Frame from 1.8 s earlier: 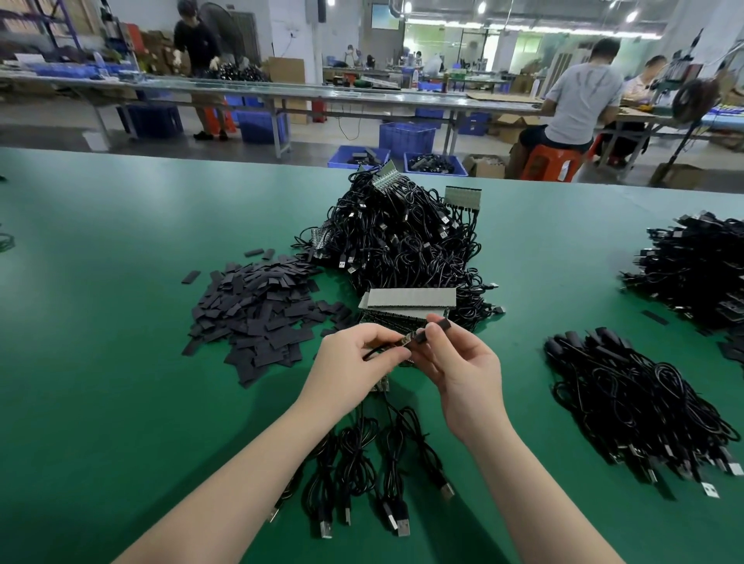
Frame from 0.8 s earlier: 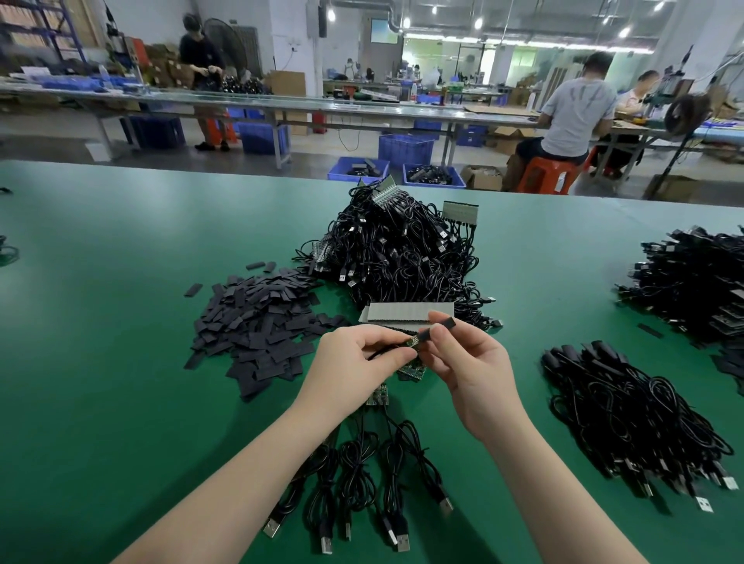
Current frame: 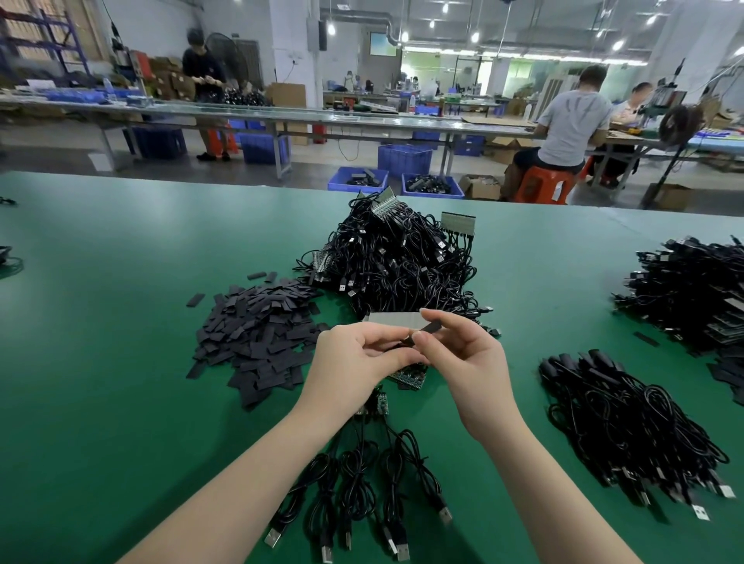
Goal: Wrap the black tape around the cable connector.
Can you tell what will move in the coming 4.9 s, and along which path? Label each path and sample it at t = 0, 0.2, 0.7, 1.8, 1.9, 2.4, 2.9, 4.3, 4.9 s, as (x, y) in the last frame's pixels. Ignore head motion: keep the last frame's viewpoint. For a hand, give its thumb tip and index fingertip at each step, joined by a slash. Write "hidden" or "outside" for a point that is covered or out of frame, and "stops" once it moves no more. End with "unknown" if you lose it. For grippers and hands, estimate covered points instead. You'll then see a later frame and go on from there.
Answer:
black USB cable with small circuit board: (389, 348) (393, 346) (383, 350) (378, 354) (378, 355) (377, 353) (380, 348) (394, 401) (606, 357)
flat black tape sleeve: (428, 330) (428, 329) (424, 332) (426, 329) (426, 330) (430, 329) (421, 326) (425, 329) (588, 335)
left hand: (427, 355)/(422, 330) (420, 351)/(420, 323) (409, 349)/(409, 332) (412, 341)/(416, 328) (411, 341)/(415, 327) (412, 341)/(416, 328) (408, 339)/(415, 322) (415, 358)/(413, 332) (321, 353)/(326, 333)
right hand: (414, 336)/(418, 312) (414, 332)/(418, 315) (420, 327)/(420, 312) (422, 324)/(422, 315) (421, 325)/(422, 318) (414, 332)/(419, 323) (417, 323)/(421, 301) (416, 344)/(427, 310) (594, 342)/(595, 354)

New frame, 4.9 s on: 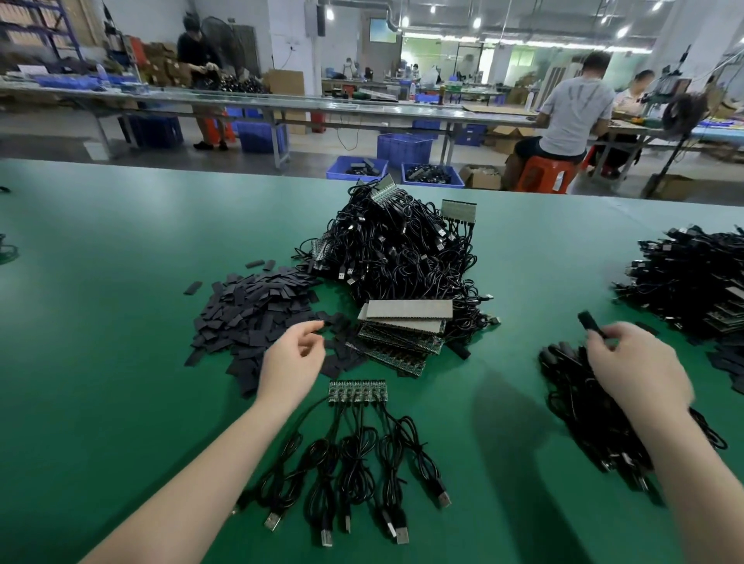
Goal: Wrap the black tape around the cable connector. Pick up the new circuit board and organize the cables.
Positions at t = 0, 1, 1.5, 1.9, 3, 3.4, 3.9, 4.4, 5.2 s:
circuit board strip with attached cables: (358, 392) (377, 382) (380, 386) (380, 390) (377, 404) (355, 404) stops
black USB cable with small circuit board: (417, 451) (427, 449) (427, 451) (426, 453) (447, 357) (368, 347) (335, 410) (333, 412) (319, 410)
black USB cable with small circuit board: (389, 464) (393, 461) (394, 461) (394, 462) (415, 464) stops
left hand: (320, 340)/(325, 320) (382, 378)/(383, 355) (381, 378)/(385, 360) (380, 378)/(383, 356) (374, 389)/(392, 399) (322, 330)/(343, 323) (288, 336)/(284, 331) (282, 343)/(281, 325) (403, 382)/(411, 364)
right hand: (595, 329)/(596, 341) (382, 370)/(386, 369) (386, 371)/(392, 375) (385, 370)/(390, 377) (493, 287)/(496, 293) (455, 284)/(461, 287) (396, 397)/(409, 396) (395, 398)/(410, 398) (405, 388)/(410, 382)

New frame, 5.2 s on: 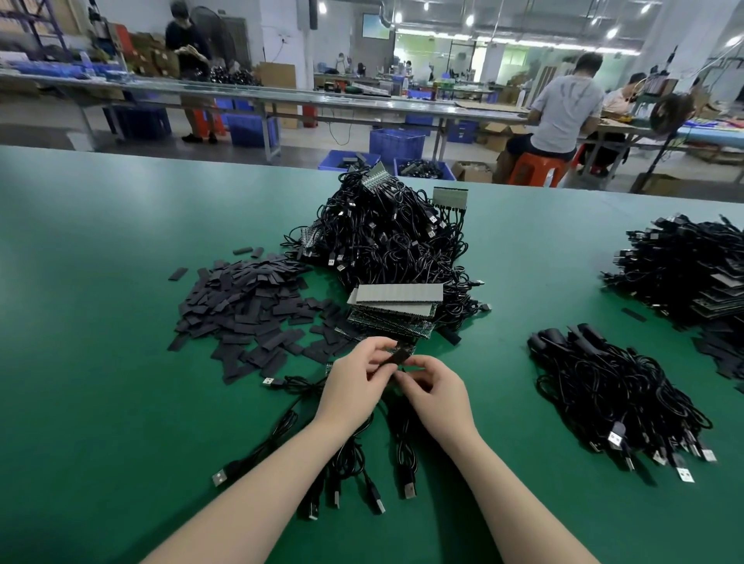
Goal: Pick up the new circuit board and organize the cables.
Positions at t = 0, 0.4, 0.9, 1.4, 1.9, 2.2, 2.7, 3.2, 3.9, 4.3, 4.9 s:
flat black tape sleeve: (400, 354) (415, 362) (416, 366) (417, 366) (434, 354) (423, 360) (421, 362) (422, 364) (418, 366) (417, 363) (409, 366)
left hand: (392, 365)/(400, 346) (395, 387)/(407, 357) (403, 380)/(407, 355) (405, 381)/(412, 357) (408, 379)/(401, 363) (401, 380)/(402, 363) (399, 377)/(405, 360) (397, 377)/(404, 361) (399, 378)/(404, 362) (399, 380)/(407, 362) (396, 377)/(405, 349)
right hand: (394, 372)/(400, 365) (415, 360)/(418, 372) (412, 364)/(420, 361) (406, 373)/(407, 355) (419, 355)/(420, 352) (408, 364)/(411, 358) (407, 367)/(410, 361) (407, 367)/(409, 366) (404, 369)/(408, 358) (405, 367)/(406, 362) (401, 372)/(400, 363)

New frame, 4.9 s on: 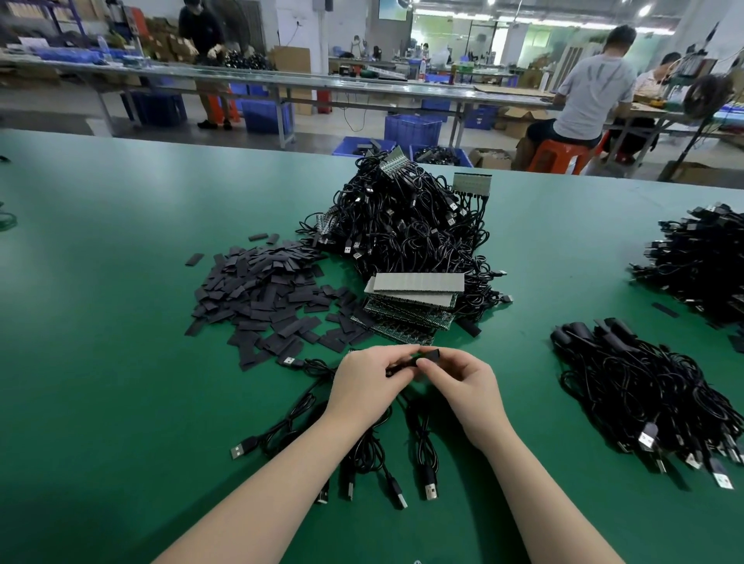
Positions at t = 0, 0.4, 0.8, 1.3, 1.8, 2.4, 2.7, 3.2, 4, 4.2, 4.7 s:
left hand: (414, 369)/(425, 340) (406, 363)/(405, 352) (416, 368)/(415, 358) (414, 366)/(415, 359) (414, 365)/(411, 356) (412, 365)/(408, 359) (414, 370)/(416, 358) (415, 373)/(417, 363) (412, 366)/(410, 358) (413, 366)/(409, 360) (417, 370)/(419, 359)
right hand: (419, 363)/(419, 355) (425, 357)/(425, 350) (428, 358)/(428, 353) (423, 363)/(422, 354) (425, 360)/(432, 334) (429, 361)/(432, 339) (419, 369)/(418, 356) (418, 369)/(418, 361) (427, 367)/(434, 336) (428, 368)/(432, 340) (428, 364)/(426, 354)

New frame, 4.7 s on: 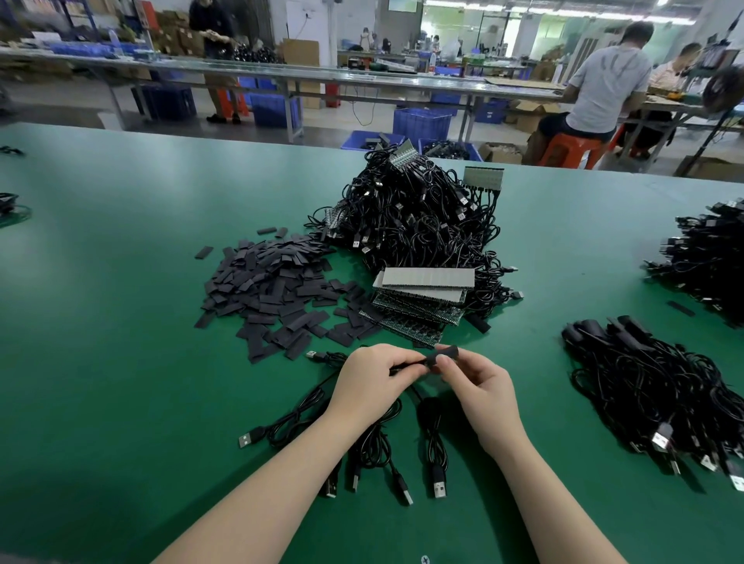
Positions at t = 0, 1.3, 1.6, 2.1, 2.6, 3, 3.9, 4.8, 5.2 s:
black USB cable with small circuit board: (332, 359) (333, 358) (331, 357) (330, 356) (330, 356) (331, 357) (406, 361) (646, 409) hidden
flat black tape sleeve: (443, 355) (443, 352) (440, 353) (430, 347) (428, 352) (433, 354) (475, 341) (630, 328) hidden
left hand: (425, 366)/(428, 355) (421, 362)/(423, 356) (417, 362)/(421, 352) (414, 358)/(414, 346) (416, 362)/(417, 348) (418, 362)/(421, 350) (422, 353)/(420, 342) (405, 343)/(401, 315) (404, 346)/(408, 326)
right hand: (437, 360)/(435, 349) (428, 356)/(426, 356) (424, 359)/(423, 358) (431, 357)/(445, 327) (433, 358)/(437, 332) (428, 359)/(444, 327) (436, 349)/(425, 356) (633, 338)/(657, 349) (573, 299)/(604, 289)

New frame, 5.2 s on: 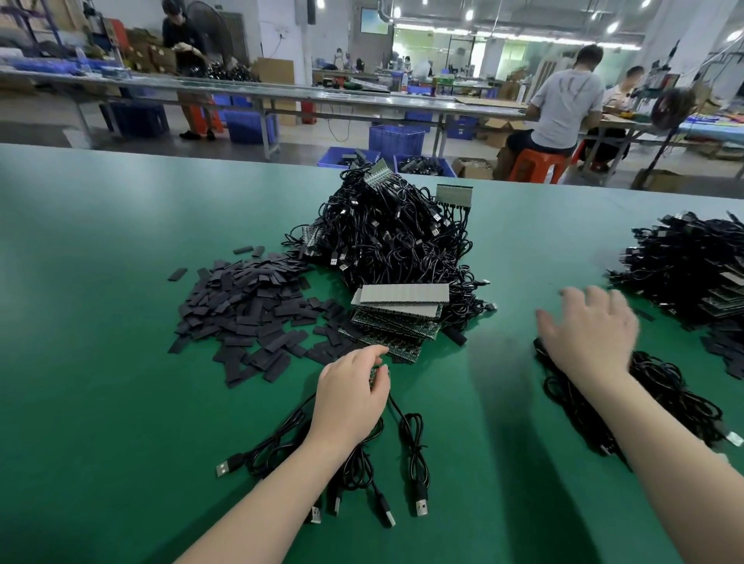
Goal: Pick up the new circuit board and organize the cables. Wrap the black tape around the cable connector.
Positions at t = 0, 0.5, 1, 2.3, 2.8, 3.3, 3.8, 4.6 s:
circuit board strip with attached cables: (375, 373) (377, 372) (378, 373) (368, 368) (369, 370) (369, 371) (372, 377) (362, 380)
black USB cable with small circuit board: (414, 449) (415, 453) (415, 455) (423, 455) (424, 455) (424, 462) (426, 400) (307, 406)
left hand: (383, 363)/(387, 343) (352, 355)/(365, 340) (360, 351)/(370, 338) (382, 369)/(383, 345) (390, 374)/(376, 338) (390, 374)/(369, 345) (382, 356)/(374, 335) (301, 318)/(301, 302)
right hand: (542, 310)/(569, 299) (379, 369)/(406, 370) (366, 375)/(388, 363) (387, 365)/(388, 363) (388, 367)/(392, 368) (390, 369)/(394, 373) (435, 314)/(433, 320) (393, 387)/(390, 386)

